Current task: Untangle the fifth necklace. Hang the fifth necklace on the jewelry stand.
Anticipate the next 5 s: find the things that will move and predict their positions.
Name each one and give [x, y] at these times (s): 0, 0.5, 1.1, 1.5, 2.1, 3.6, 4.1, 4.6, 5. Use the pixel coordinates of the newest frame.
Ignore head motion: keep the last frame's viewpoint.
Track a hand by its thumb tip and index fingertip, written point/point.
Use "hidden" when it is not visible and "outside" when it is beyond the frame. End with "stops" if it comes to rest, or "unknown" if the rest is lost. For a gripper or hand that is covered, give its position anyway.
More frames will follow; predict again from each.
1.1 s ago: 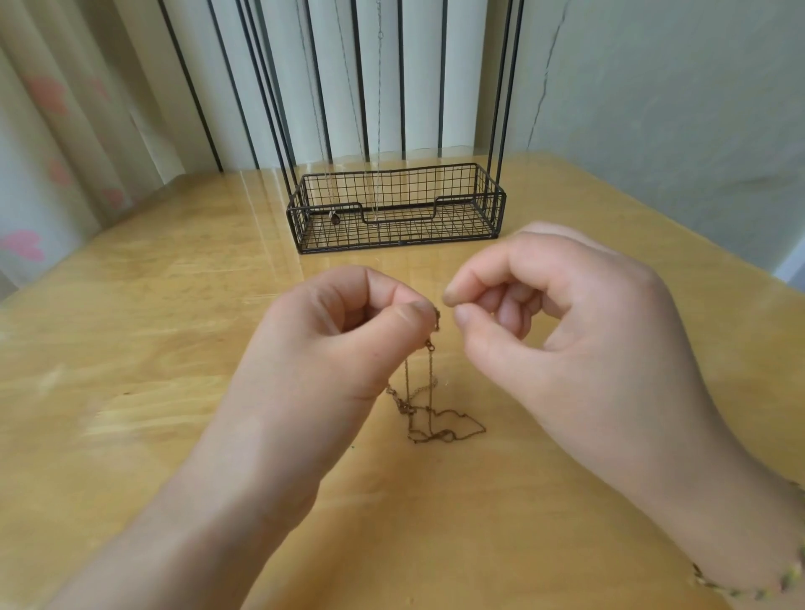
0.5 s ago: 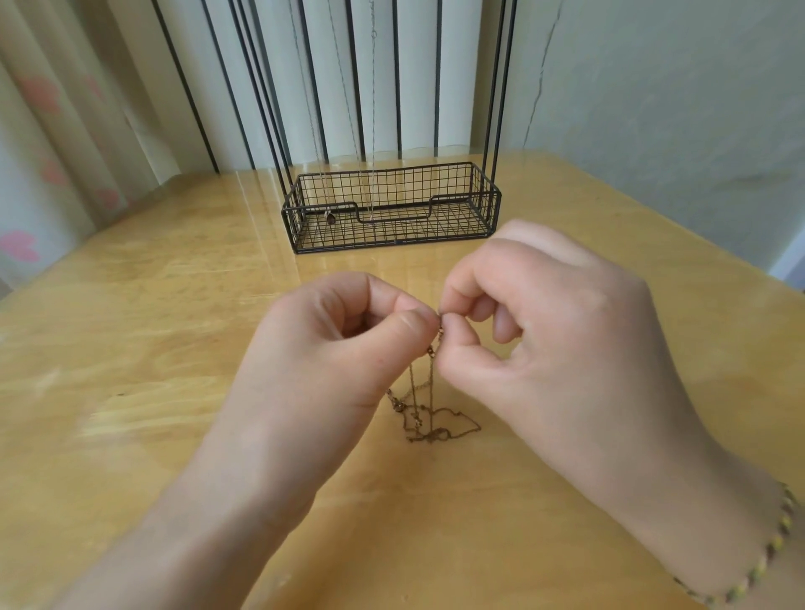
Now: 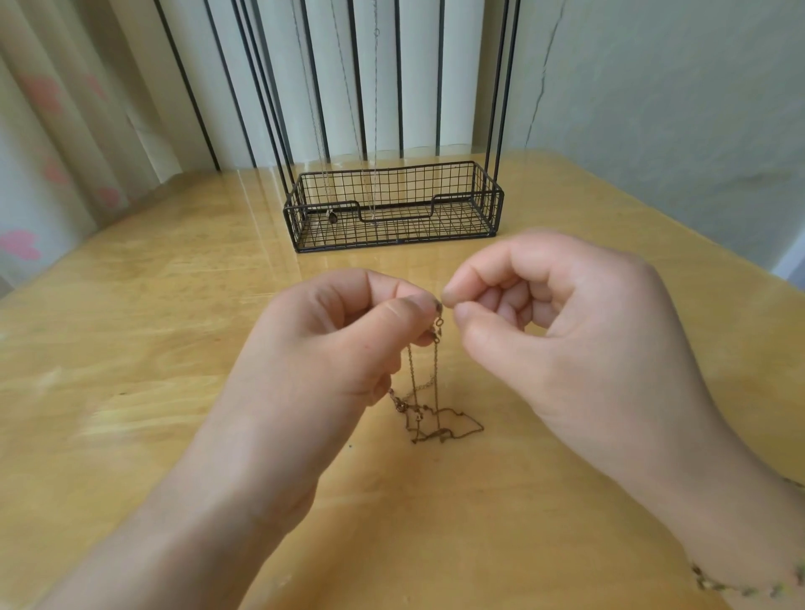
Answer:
thin metal chain necklace: [428, 396] [426, 395] [431, 396] [424, 409] [431, 357] [479, 200] [459, 102] [435, 39] [424, 63]
left hand: [433, 308]/[446, 323] [451, 315]/[455, 325] [446, 320]/[460, 332] [436, 299]/[439, 319] [318, 226]/[320, 240] [416, 17]/outside outside outside outside
right hand: [450, 317]/[437, 311] [440, 310]/[428, 293] [471, 311]/[464, 303] [415, 320]/[395, 303] [570, 245]/[571, 261] outside outside outside outside

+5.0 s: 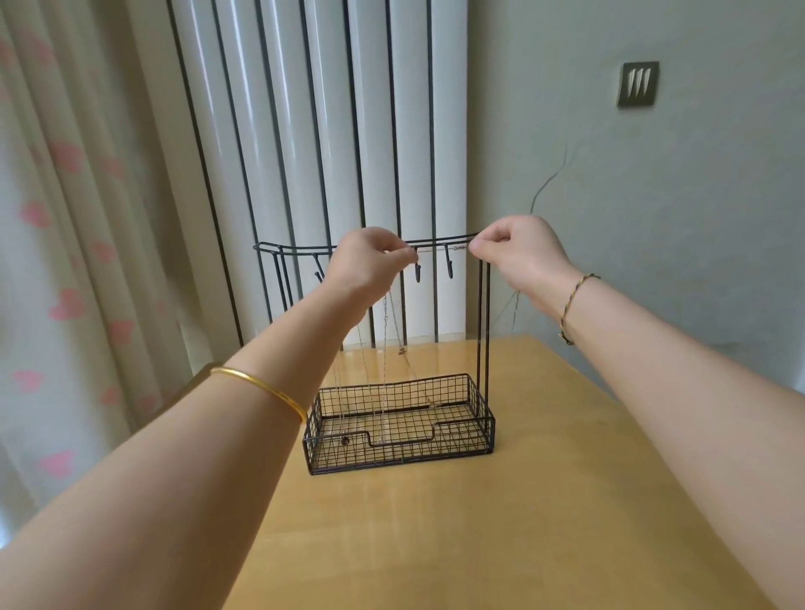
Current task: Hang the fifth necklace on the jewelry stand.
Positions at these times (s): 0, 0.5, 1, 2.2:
left hand: [413, 250]/[414, 257] [377, 243]/[390, 244] [360, 254]/[380, 256] [366, 273]/[370, 271]
right hand: [473, 239]/[472, 247] [479, 231]/[470, 238] [480, 236]/[466, 240] [461, 269]/[462, 274]

